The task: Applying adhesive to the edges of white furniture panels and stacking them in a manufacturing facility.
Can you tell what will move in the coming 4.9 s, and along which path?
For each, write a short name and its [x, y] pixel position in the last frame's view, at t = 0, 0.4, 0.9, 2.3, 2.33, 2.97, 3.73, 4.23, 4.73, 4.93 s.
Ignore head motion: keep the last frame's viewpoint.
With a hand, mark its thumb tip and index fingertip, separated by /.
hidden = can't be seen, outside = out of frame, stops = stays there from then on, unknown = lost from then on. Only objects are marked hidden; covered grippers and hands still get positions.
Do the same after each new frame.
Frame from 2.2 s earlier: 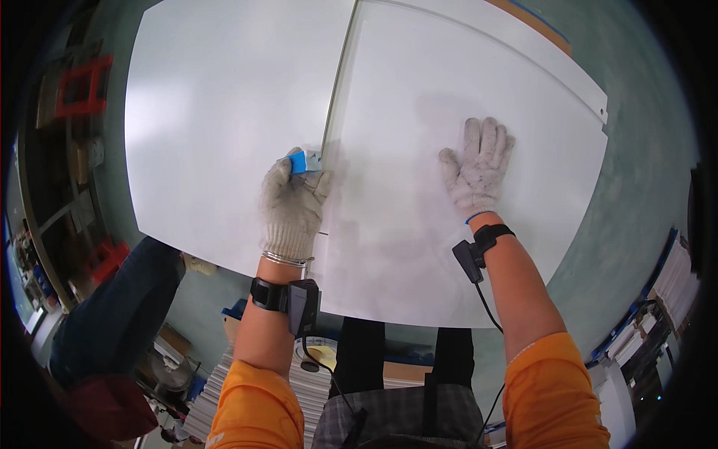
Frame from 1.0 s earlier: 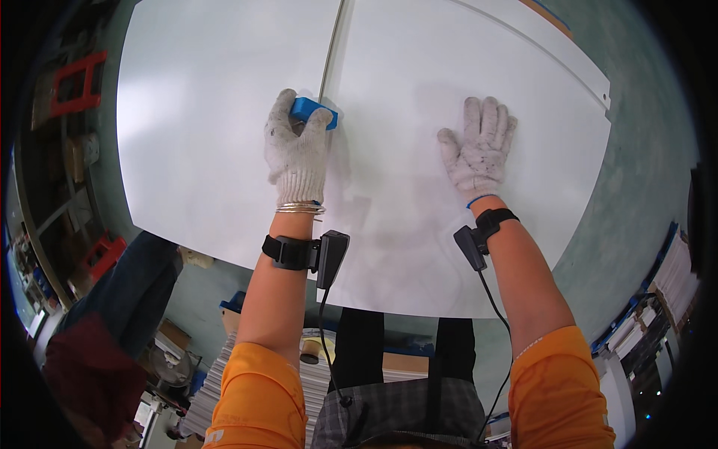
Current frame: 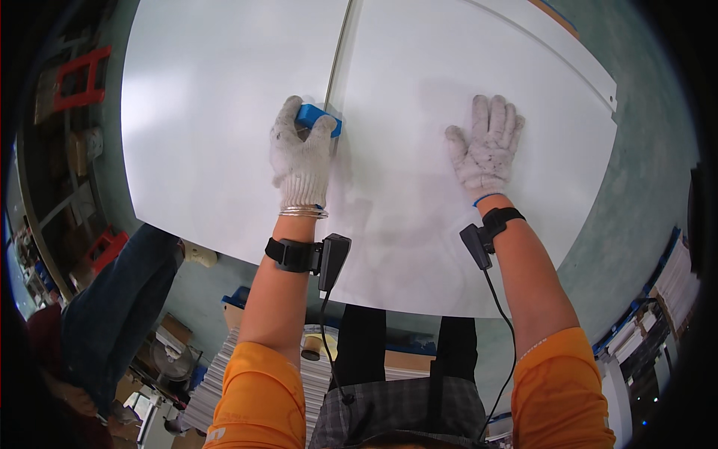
small blue scraper tool: [320, 119] [323, 76] [329, 49] [329, 66] [329, 63] [334, 33] [331, 36] [333, 29] [336, 34] [328, 84]
left hand: [328, 121]/[300, 109] [332, 79]/[296, 64] [339, 51]/[305, 39] [338, 65]/[307, 51] [338, 64]/[306, 49] [347, 37]/[311, 21] [342, 38]/[309, 23] [343, 32]/[311, 14] [349, 38]/[314, 21] [335, 84]/[302, 65]

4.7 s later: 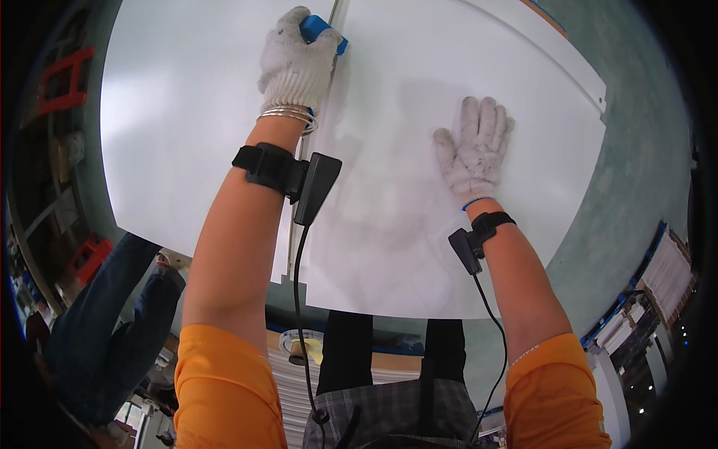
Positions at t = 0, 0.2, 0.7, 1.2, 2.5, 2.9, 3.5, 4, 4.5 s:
small blue scraper tool: [323, 33] [314, 85] [287, 161] [304, 159] [390, 200] stops
left hand: [337, 37]/[302, 19] [321, 84]/[287, 65] [289, 164]/[261, 145] [307, 163]/[282, 140] [383, 207]/[382, 179] stops

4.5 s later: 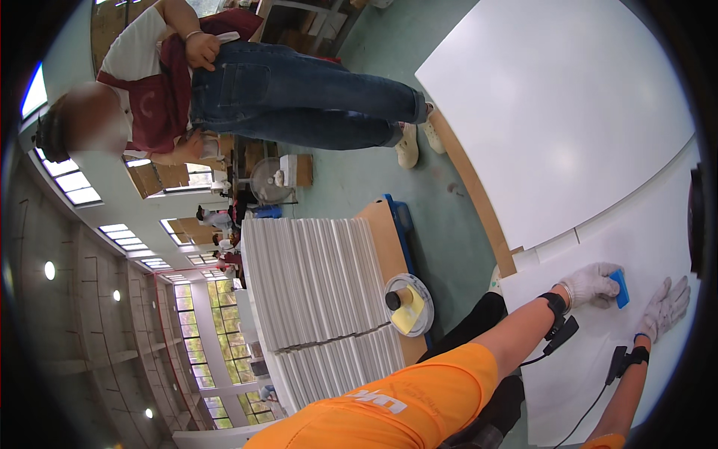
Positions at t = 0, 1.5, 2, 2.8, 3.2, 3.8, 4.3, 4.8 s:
small blue scraper tool: [618, 287] [610, 289] [636, 240] [684, 146] [677, 142] [681, 138] [684, 145] [683, 147]
left hand: [615, 290]/[623, 272] [608, 288]/[615, 276] [645, 241]/[653, 210] unknown

